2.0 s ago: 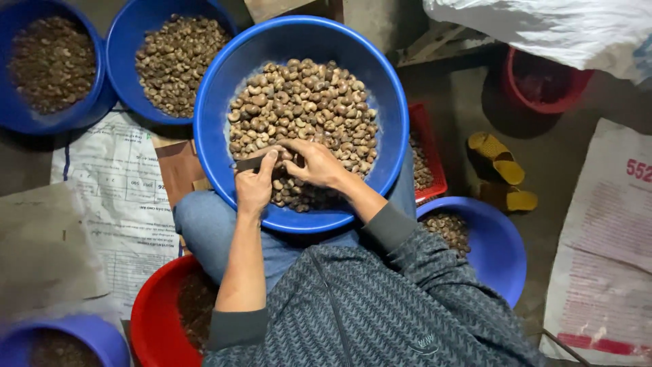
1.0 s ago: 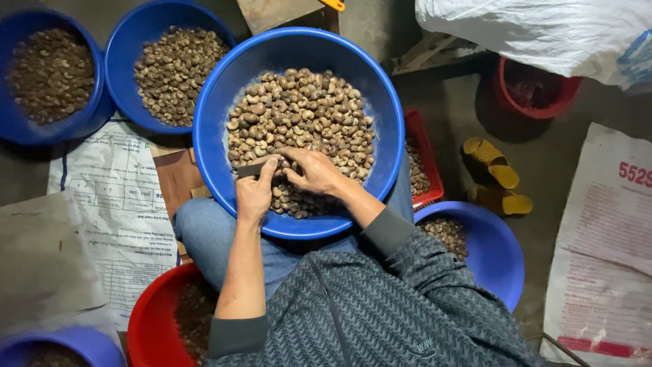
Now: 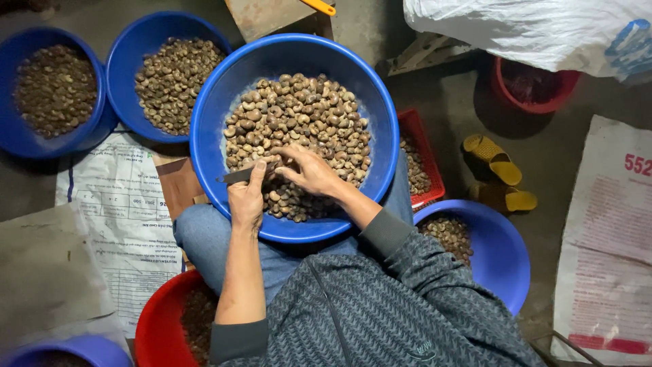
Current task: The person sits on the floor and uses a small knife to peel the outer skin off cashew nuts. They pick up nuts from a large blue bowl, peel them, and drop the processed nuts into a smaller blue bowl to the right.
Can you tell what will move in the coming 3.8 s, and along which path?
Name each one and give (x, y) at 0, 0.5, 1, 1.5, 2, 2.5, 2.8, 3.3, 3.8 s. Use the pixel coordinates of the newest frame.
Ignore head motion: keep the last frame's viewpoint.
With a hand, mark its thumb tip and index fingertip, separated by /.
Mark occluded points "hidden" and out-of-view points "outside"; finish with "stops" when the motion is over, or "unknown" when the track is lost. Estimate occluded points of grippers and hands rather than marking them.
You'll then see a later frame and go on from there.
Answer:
right hand: (281, 171)/(275, 150) (279, 170)/(274, 150) (279, 173)/(280, 156) (280, 174)/(283, 158) (279, 172)/(284, 157) (277, 171)/(281, 156) (278, 168)/(279, 154) (276, 174)/(281, 160) (281, 170)/(287, 159)

